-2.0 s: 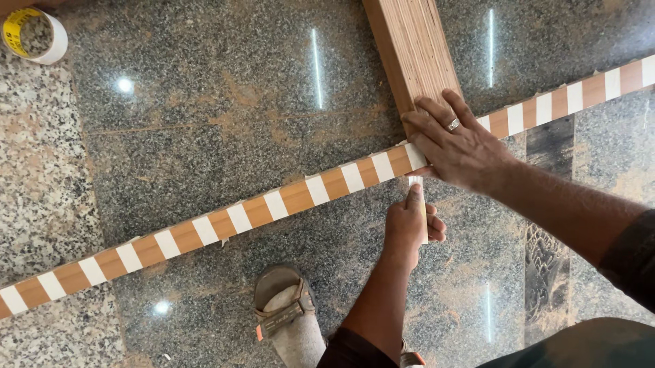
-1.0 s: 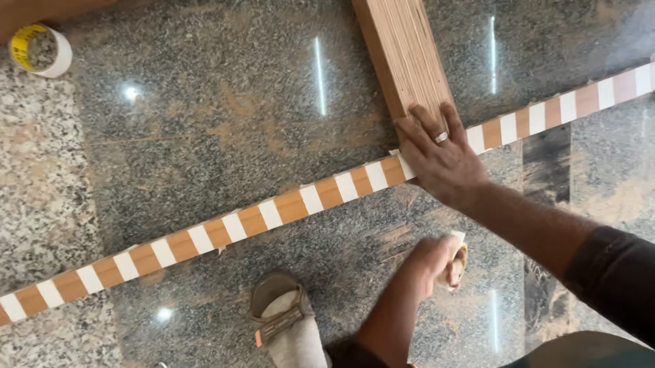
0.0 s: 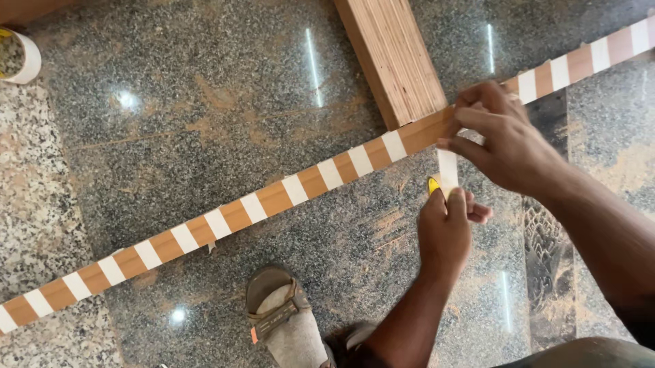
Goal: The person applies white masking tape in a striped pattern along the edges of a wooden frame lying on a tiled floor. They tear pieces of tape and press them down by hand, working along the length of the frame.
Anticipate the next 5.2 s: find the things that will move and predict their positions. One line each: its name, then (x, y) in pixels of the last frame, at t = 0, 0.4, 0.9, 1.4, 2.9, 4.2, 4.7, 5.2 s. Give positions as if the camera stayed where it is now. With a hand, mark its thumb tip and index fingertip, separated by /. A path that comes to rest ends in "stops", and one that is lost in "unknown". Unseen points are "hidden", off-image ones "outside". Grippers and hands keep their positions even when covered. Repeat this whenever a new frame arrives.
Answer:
masking tape roll with yellow core: (438, 194) (435, 183) (438, 191) (446, 200) (436, 220) (379, 140) (362, 149) (365, 150)
left hand: (462, 191)/(473, 202) (462, 176)/(477, 186) (444, 173)/(469, 185) (434, 161)/(457, 183) (448, 221)/(437, 245) (428, 146)/(405, 157) (419, 160)/(425, 141) (403, 166)/(416, 140)
right hand: (442, 151)/(454, 148) (427, 140)/(440, 98) (443, 114)/(452, 70) (436, 167)/(457, 73) (446, 132)/(455, 106) (505, 108)/(511, 124) (487, 113)/(493, 120) (481, 113)/(483, 121)

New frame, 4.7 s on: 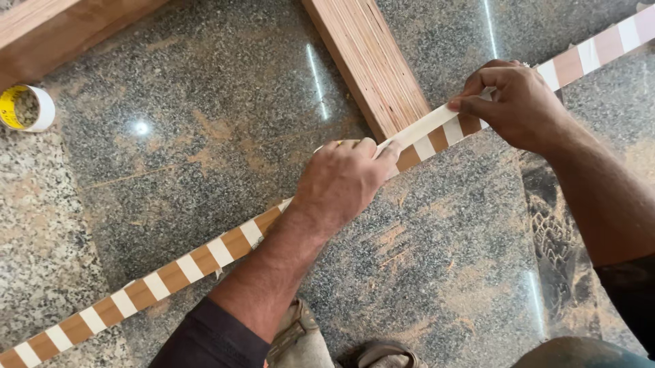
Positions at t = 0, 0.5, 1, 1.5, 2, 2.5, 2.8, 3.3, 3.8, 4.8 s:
long strip of white masking tape: (421, 127) (416, 124) (415, 125) (413, 126) (417, 119) (409, 122) (401, 113) (377, 134) (376, 136) (385, 140)
left hand: (386, 158)/(392, 138) (374, 164)/(386, 137) (374, 167)/(386, 139) (371, 165)/(384, 138) (370, 165)/(385, 136) (370, 162)/(386, 133) (359, 134)/(353, 121) (340, 130)/(330, 140) (340, 132)/(328, 143) (338, 141)/(331, 152)
right hand: (457, 103)/(466, 110) (452, 103)/(456, 111) (450, 105)/(456, 112) (446, 106)/(457, 110) (432, 124)/(453, 100) (437, 100)/(451, 105) (453, 94)/(464, 103) (417, 135)/(436, 136) (413, 135)/(443, 124) (426, 134)/(436, 68)

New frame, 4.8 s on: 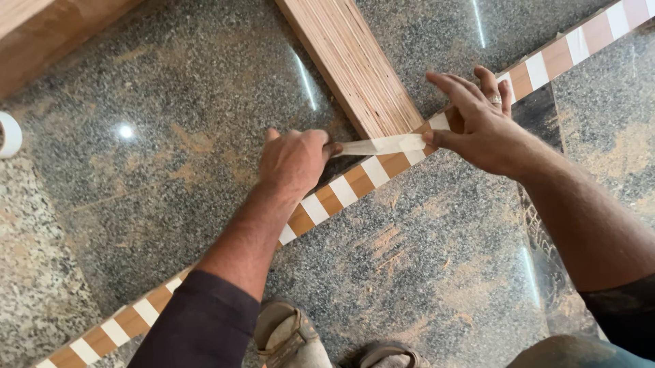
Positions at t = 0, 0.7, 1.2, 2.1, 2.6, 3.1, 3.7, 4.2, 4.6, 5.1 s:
masking tape roll with yellow core: hidden hidden (283, 164) (269, 192) (365, 270) (341, 268) (336, 280) (341, 295) stops
long strip of white masking tape: (381, 145) (354, 154) hidden hidden (329, 203) stops
left hand: (333, 146)/(326, 157) (341, 153)/(334, 157) (335, 156)/(331, 154) (281, 204)/(289, 203) (389, 292)/(383, 294) (384, 294)/(366, 253) (366, 285)/(367, 244) (373, 292)/(377, 251) (376, 288)/(383, 253) (381, 273)/(373, 250)
right hand: (421, 142)/(433, 75) (353, 156)/(376, 66) (367, 153)/(364, 73) (343, 197)/(382, 119) (404, 270)/(403, 264) (418, 169)/(421, 174) (420, 171)/(437, 168) (448, 169)/(459, 165) (462, 170)/(472, 164) (451, 171)/(454, 170)

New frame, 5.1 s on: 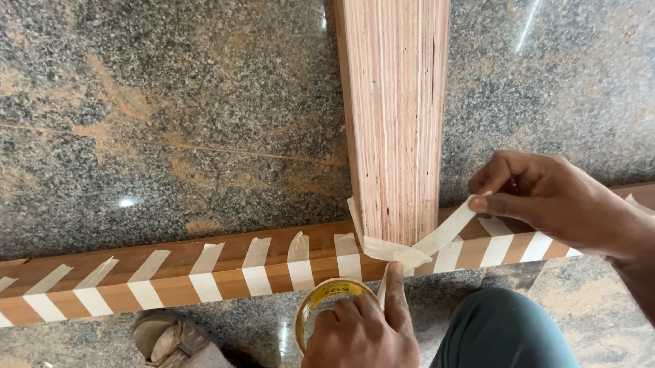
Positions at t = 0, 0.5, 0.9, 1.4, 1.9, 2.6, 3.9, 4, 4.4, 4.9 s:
masking tape roll with yellow core: (336, 311) (345, 312) (345, 294) (350, 281) (240, 322) (139, 360) (151, 310) (155, 306) (151, 332) (156, 328)
long strip of white masking tape: (381, 248) (381, 248) (381, 248) (381, 248) (381, 248) (381, 248) (381, 248) (381, 248) (381, 248) (415, 223)
left hand: (390, 298)/(376, 263) (382, 308)/(392, 269) (378, 296)/(397, 252) (393, 296)/(405, 239) (420, 318)/(411, 284) (183, 343)/(179, 326) (155, 292)/(146, 273) (156, 295)/(146, 275) (154, 310)/(141, 292) (166, 326)/(152, 301)
right hand: (483, 207)/(483, 203) (429, 204)/(433, 205) (423, 195)/(434, 171) (413, 229)/(438, 215) (411, 233)/(458, 219) (415, 209)/(432, 179) (382, 209)/(439, 144) (370, 217)/(424, 158) (409, 199)/(462, 142) (385, 177)/(385, 163)

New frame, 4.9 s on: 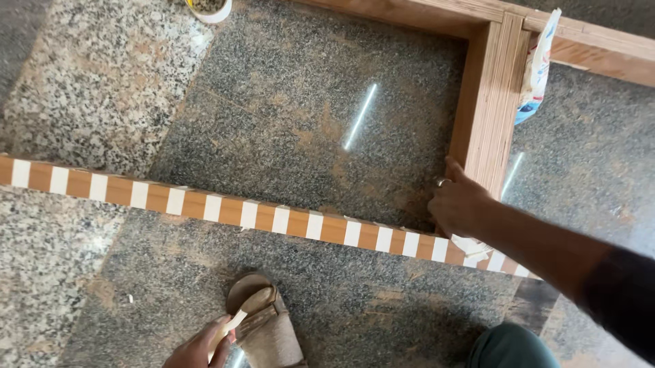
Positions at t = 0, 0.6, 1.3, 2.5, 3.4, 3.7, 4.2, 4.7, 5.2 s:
masking tape roll with yellow core: (218, 339) (227, 325) (242, 317) (234, 317) (221, 315) (223, 309) (397, 169) stops
long strip of white masking tape: (468, 244) (466, 220) (569, 147) (560, 124) hidden hidden (486, 172) stops
left hand: (228, 339)/(227, 314) (236, 326)/(236, 303) (248, 314)/(245, 295) (247, 301)/(244, 289) (238, 305)/(236, 292) (238, 299)/(236, 284) (425, 199)/(428, 189) (441, 203)/(414, 198) (441, 202)/(419, 197)
right hand: (445, 222)/(446, 218) (448, 199)/(450, 201) (653, 124)/(641, 125) (581, 161)/(592, 125) (490, 213)/(501, 214) (484, 214)/(494, 216) (470, 212)/(472, 199) (455, 202)/(460, 202) (457, 201)/(459, 205)

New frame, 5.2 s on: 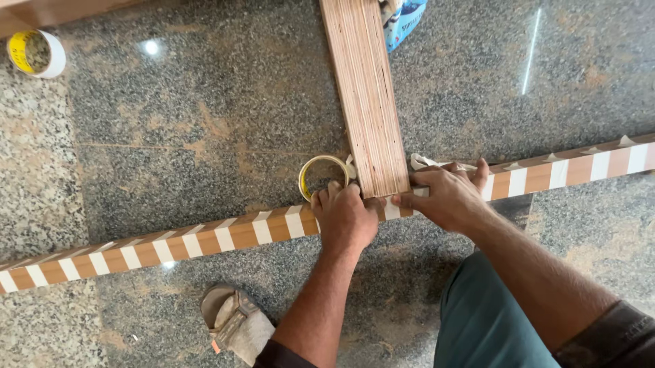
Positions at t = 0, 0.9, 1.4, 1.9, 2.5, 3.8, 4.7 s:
masking tape roll with yellow core: (323, 179) (322, 181) (322, 189) (314, 208) (304, 204) (309, 197) (310, 193)
left hand: (381, 204)/(360, 204) (387, 204)/(360, 205) (378, 210)/(355, 198) (365, 232)/(350, 211) (370, 235)/(341, 219) (350, 195)/(343, 212) (345, 193)/(336, 215)
right hand: (396, 199)/(408, 195) (391, 212)/(407, 179) (394, 207)/(399, 182) (383, 215)/(386, 191) (373, 215)/(382, 171) (388, 214)/(390, 195) (342, 238)/(399, 203)

